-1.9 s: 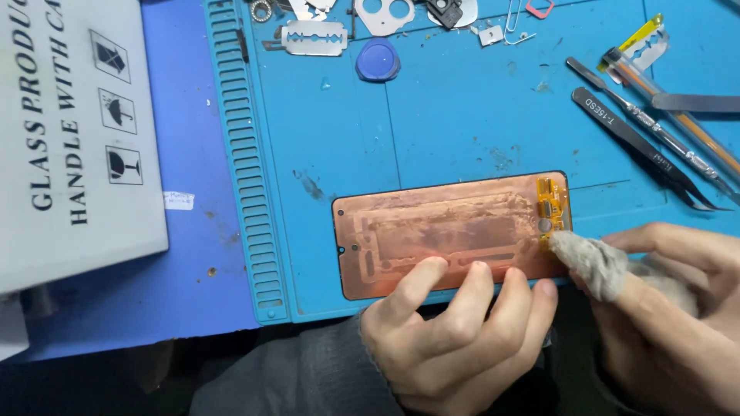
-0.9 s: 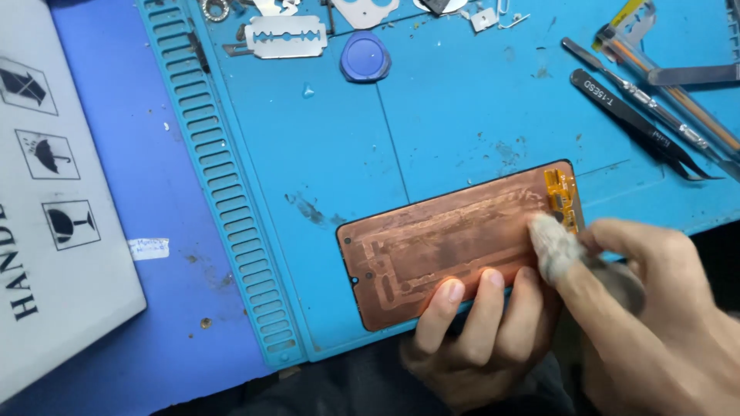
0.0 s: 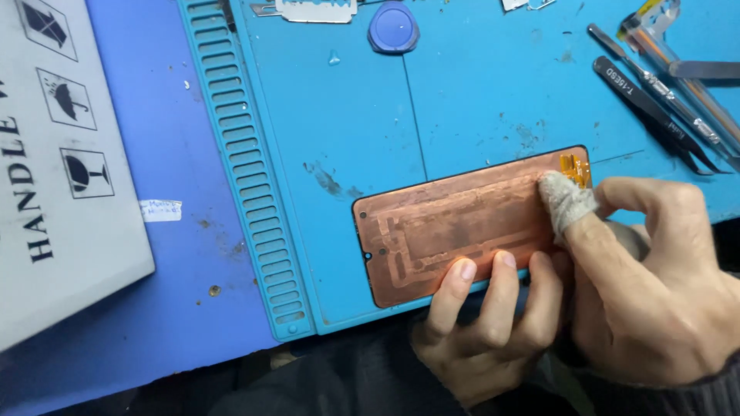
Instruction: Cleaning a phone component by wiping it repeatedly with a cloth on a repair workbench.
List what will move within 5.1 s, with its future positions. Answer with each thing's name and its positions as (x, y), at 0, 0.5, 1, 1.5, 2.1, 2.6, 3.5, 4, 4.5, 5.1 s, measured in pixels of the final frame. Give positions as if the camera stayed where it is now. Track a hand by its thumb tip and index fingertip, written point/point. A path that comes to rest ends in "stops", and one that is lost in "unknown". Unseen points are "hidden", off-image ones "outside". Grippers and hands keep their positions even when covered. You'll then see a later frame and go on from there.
gray cleaning cloth: (572, 208) (567, 202) (567, 214) (576, 215) (575, 230) (540, 157) (561, 198) (547, 145) (537, 146) (528, 148)
left hand: (535, 286)/(554, 258) (525, 275)/(554, 254) (532, 291)/(555, 265) (512, 278)/(560, 267) (537, 298)/(558, 266) (537, 324)/(547, 275) (542, 311)/(560, 264) (581, 268)/(572, 260) (575, 226)/(561, 212) (551, 246)/(546, 226)
right hand: (580, 248)/(567, 189) (580, 227)/(556, 184) (604, 243)/(555, 188) (608, 247)/(561, 191) (606, 254)/(561, 189) (579, 205)/(530, 150) (605, 221)/(542, 166) (576, 217)/(545, 152) (520, 215)/(518, 158) (549, 205)/(517, 139)

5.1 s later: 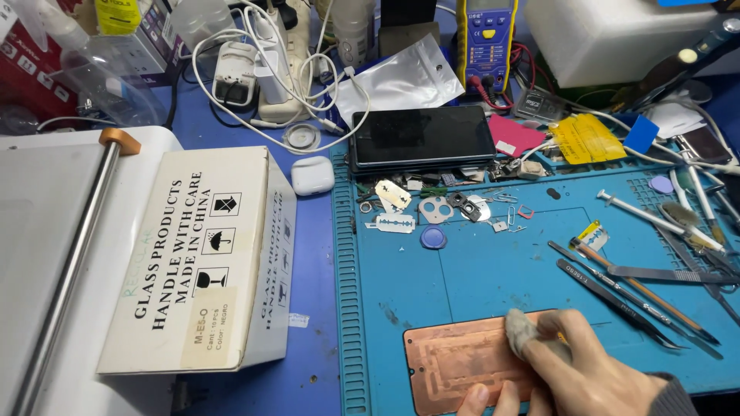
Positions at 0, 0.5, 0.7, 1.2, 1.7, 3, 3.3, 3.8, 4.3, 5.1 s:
gray cleaning cloth: (524, 333) (521, 320) (556, 378) (555, 384) (557, 387) (545, 366) (552, 345) (548, 366) stops
right hand: (549, 376)/(515, 326) (545, 389)/(515, 325) (585, 405)/(540, 356) outside/(540, 364) (589, 410)/(539, 362) (566, 399)/(543, 366) (561, 364)/(557, 342) (559, 381)/(523, 370) (554, 375)/(539, 365) (530, 362)/(559, 405)

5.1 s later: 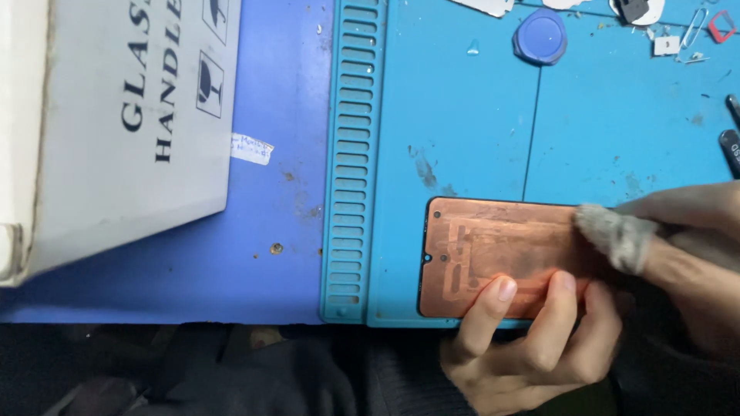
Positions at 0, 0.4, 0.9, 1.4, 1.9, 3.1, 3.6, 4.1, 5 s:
gray cleaning cloth: (621, 238) (602, 239) (580, 238) (504, 227) (602, 240) (574, 245) (622, 271) (661, 291) (560, 277)
left hand: (598, 317)/(608, 289) (590, 328)/(599, 296) (581, 351)/(610, 315) (567, 356)/(606, 322) (579, 338)/(598, 298) (589, 351)/(608, 301) (593, 337)/(617, 302) (584, 404)/(621, 354) (468, 295)/(483, 317)
right hand: (591, 228)/(594, 282) (568, 230)/(580, 263) (562, 232)/(542, 263) (555, 222)/(562, 286) (574, 240)/(588, 243) (534, 236)/(592, 314) unknown

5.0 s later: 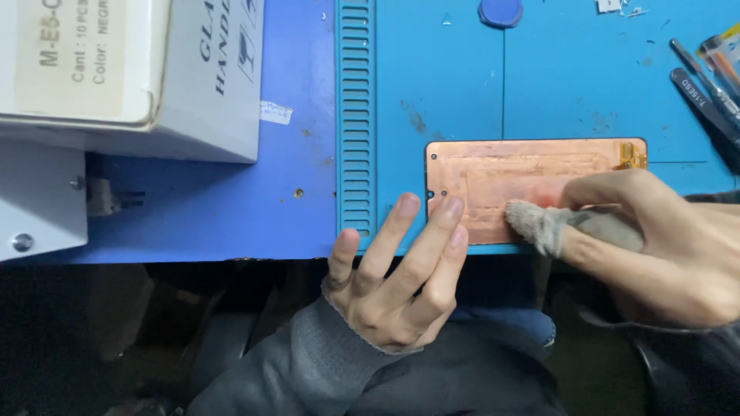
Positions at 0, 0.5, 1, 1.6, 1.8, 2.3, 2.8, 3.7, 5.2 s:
gray cleaning cloth: (549, 228) (584, 231) (525, 233) (488, 242) (606, 236) (495, 243) (640, 219) (703, 280) (655, 237)
left hand: (455, 233)/(465, 240) (449, 225)/(457, 237) (432, 253)/(452, 245) (431, 260)/(455, 246) (436, 252)/(460, 250) (456, 267)/(468, 252) (463, 269)/(481, 253) (476, 278)/(485, 263) (659, 256)/(642, 231)
right hand: (590, 229)/(622, 243) (555, 225)/(617, 271) (542, 263)/(499, 217) (522, 265)/(501, 256) (558, 234)/(623, 264) (539, 259)/(523, 223) (621, 230)/(624, 223) (711, 260)/(685, 246) (678, 252)/(655, 218)

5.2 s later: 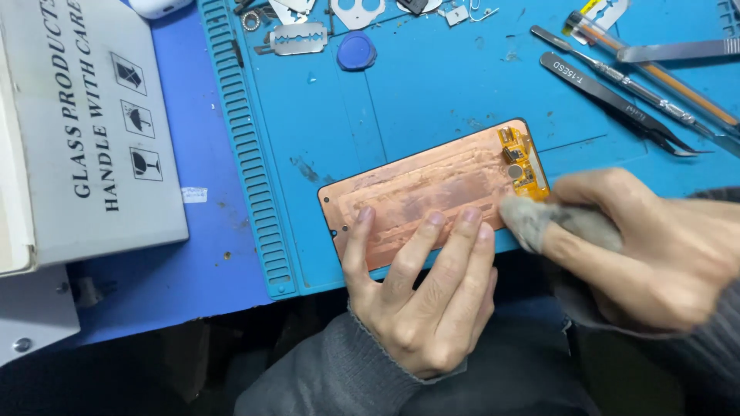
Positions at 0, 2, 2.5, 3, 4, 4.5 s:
copper-backed phone screen: (434, 196) (434, 196) (434, 196) (434, 196) (434, 196) (456, 205)
gray cleaning cloth: (541, 223) hidden hidden hidden outside outside
left hand: (486, 259)/(488, 233) (473, 231)/(466, 226) (469, 240)/(469, 227) (494, 253)/(499, 239) (508, 247)/(414, 130) (457, 282)/(331, 169)

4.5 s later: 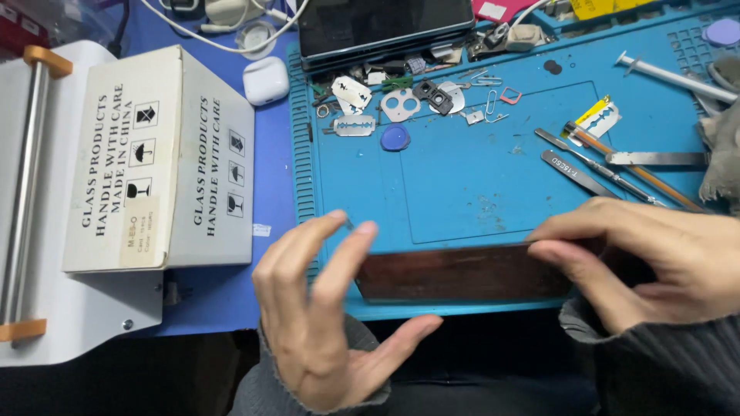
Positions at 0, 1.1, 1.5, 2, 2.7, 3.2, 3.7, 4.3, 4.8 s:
copper-backed phone screen: (460, 275) (384, 211) (388, 216) (397, 217) (395, 216) (407, 219) (382, 199) (390, 197) (409, 206)
gray cleaning cloth: (723, 156) (723, 156) (723, 156) (723, 156) (723, 156) (723, 156) (723, 156) (723, 156) (690, 192)
left hand: (436, 316)/(365, 233) (337, 221)/(341, 177) (336, 227)/(341, 185) (350, 235)/(357, 191) (353, 235)/(360, 192) (376, 244)/(384, 203) (378, 211)/(373, 183) (416, 214)/(404, 177) (410, 224)/(407, 183)
right hand: (541, 236)/(534, 236) (461, 273)/(448, 278) (466, 278)/(454, 290) (453, 288)/(452, 304) (453, 285)/(450, 301) (453, 248)/(455, 264) (467, 252)/(466, 262) outside unknown

